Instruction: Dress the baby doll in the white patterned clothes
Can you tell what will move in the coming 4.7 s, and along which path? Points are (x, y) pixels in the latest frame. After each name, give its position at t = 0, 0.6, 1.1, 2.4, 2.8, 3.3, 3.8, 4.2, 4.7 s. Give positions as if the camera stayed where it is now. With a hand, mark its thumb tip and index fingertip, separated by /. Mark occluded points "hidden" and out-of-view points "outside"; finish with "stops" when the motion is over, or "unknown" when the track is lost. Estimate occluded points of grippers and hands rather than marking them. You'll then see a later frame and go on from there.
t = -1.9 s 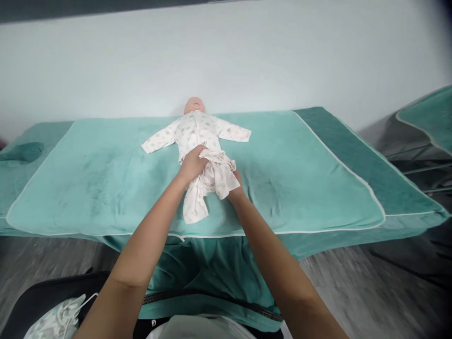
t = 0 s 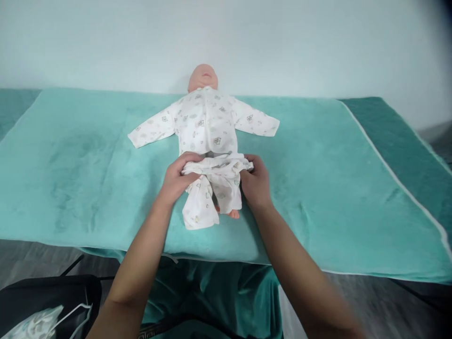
white patterned baby pants: (214, 183) (203, 186) (203, 183) (208, 185) (208, 185) (209, 186) (204, 188) (210, 185) (214, 191)
left hand: (201, 174)/(203, 161) (193, 170)/(197, 168) (197, 168)/(203, 161) (198, 169)/(199, 161) (198, 168)/(194, 161) (205, 183)/(202, 165) (188, 162)/(194, 162) (209, 188)/(200, 161) (211, 181)/(202, 180)
right hand: (236, 168)/(238, 161) (193, 174)/(202, 173) (205, 165)/(209, 163) (211, 160)/(204, 156) (206, 160)/(202, 160) (202, 169)/(203, 162) (201, 190)/(193, 176) (201, 169)/(207, 160) (208, 184)/(207, 175)

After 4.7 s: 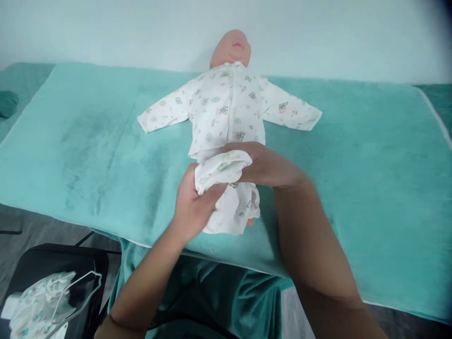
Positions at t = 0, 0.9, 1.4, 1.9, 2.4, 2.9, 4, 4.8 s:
white patterned baby pants: (227, 191) (232, 224) (229, 220) (224, 209) (214, 198) (213, 195) (213, 190) (215, 189)
left hand: (225, 179)/(214, 176) (206, 231)/(203, 227) (204, 219)/(205, 204) (197, 204)/(196, 201) (192, 172)/(192, 169) (190, 200)/(185, 204) (181, 180)/(182, 184) (192, 196)/(190, 203)
right hand: (220, 181)/(220, 170) (221, 204)/(215, 198) (220, 204)/(216, 200) (216, 200)/(216, 189) (209, 184)/(219, 179) (217, 171)/(222, 169) (221, 169)/(210, 163) (219, 169)/(210, 163)

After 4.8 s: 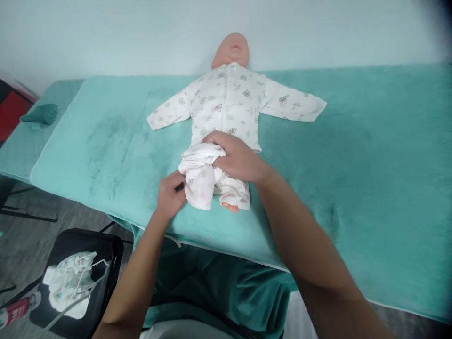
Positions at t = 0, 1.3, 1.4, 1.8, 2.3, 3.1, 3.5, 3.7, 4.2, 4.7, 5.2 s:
white patterned baby shirt: (226, 104) (226, 104) (226, 104) (226, 104) (226, 104) (226, 104) (227, 100) (226, 99) (239, 111) (236, 104) (236, 104)
left hand: (191, 184)/(189, 191) (195, 167)/(195, 166) (194, 167)/(193, 166) (189, 171)/(189, 170) (193, 188)/(188, 187) (190, 188)/(188, 190) (198, 151)/(196, 143) (221, 139)/(211, 135) (158, 135)/(158, 143) (189, 176)/(189, 172) (192, 182)/(190, 178)
right hand: (212, 158)/(204, 154) (211, 163)/(200, 157) (208, 164)/(200, 158) (212, 181)/(190, 165) (215, 173)/(195, 165) (207, 166)/(201, 160) (219, 137)/(230, 134) (229, 128)/(236, 135) (313, 127)/(321, 134) (243, 169)/(245, 167) (241, 170)/(247, 166)

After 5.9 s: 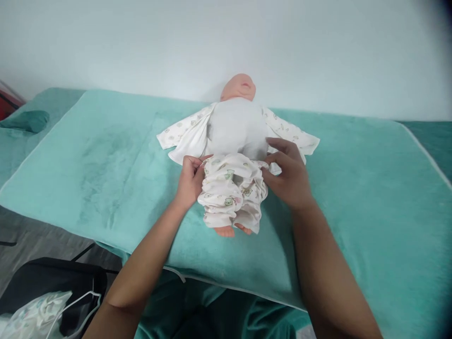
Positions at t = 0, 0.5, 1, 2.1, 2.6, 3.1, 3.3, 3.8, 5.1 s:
white patterned baby pants: (232, 190) (232, 191) (234, 196) (238, 182) (230, 184) (232, 182) (233, 185) (236, 192) (237, 190)
left hand: (206, 162)/(200, 166) (212, 166)/(209, 165) (215, 179)/(209, 178) (214, 133)/(206, 140) (213, 139)/(207, 149) (207, 128)/(205, 139) (211, 142)/(210, 145) (211, 156)/(211, 149) (211, 157)/(208, 158)
right hand: (260, 170)/(264, 169) (262, 156)/(267, 153) (258, 167)/(261, 153) (269, 152)/(270, 160) (259, 153)/(257, 141) (254, 137)/(256, 146) (258, 144)/(261, 149) (263, 161)/(263, 155) (260, 157)/(273, 159)

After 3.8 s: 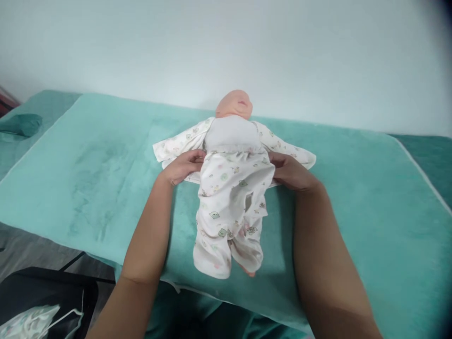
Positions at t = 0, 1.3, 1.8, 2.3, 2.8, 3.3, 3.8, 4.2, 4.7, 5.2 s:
left hand: (207, 169)/(208, 160) (207, 171)/(204, 170) (208, 167)/(204, 164) (208, 163)/(209, 160) (209, 161)/(208, 162) (210, 162)/(207, 162) (213, 158)/(207, 162) (204, 152)/(198, 156) (206, 148)/(204, 144) (214, 149)/(211, 147)
right hand: (260, 175)/(260, 168) (257, 169)/(270, 173) (252, 183)/(253, 177) (262, 165)/(267, 160) (254, 169)/(255, 160) (247, 169)/(244, 163) (252, 161)/(254, 160) (247, 162)/(248, 160) (252, 157)/(252, 154) (259, 153)/(260, 152)

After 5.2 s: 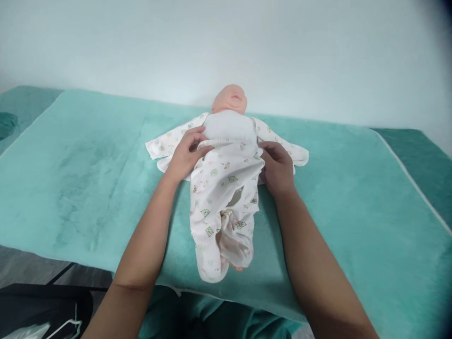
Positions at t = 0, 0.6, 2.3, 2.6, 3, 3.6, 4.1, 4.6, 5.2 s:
white patterned baby pants: (224, 202) (226, 194) (240, 202) (236, 198) (236, 198) (234, 195) (230, 193) (226, 191) (227, 191)
left hand: (211, 147)/(208, 145) (210, 127)/(202, 128) (214, 157)/(215, 152) (214, 155)/(213, 149) (215, 155)/(214, 149) (215, 156)/(212, 152) (216, 152)/(216, 148) (211, 144)/(212, 143) (207, 141)/(208, 143)
right hand: (255, 150)/(256, 149) (235, 124)/(243, 124) (249, 153)/(248, 150) (248, 151)/(245, 146) (247, 148)/(244, 146) (242, 151)/(241, 153) (242, 151)/(242, 150) (243, 148)/(241, 147) (241, 148)/(238, 145)

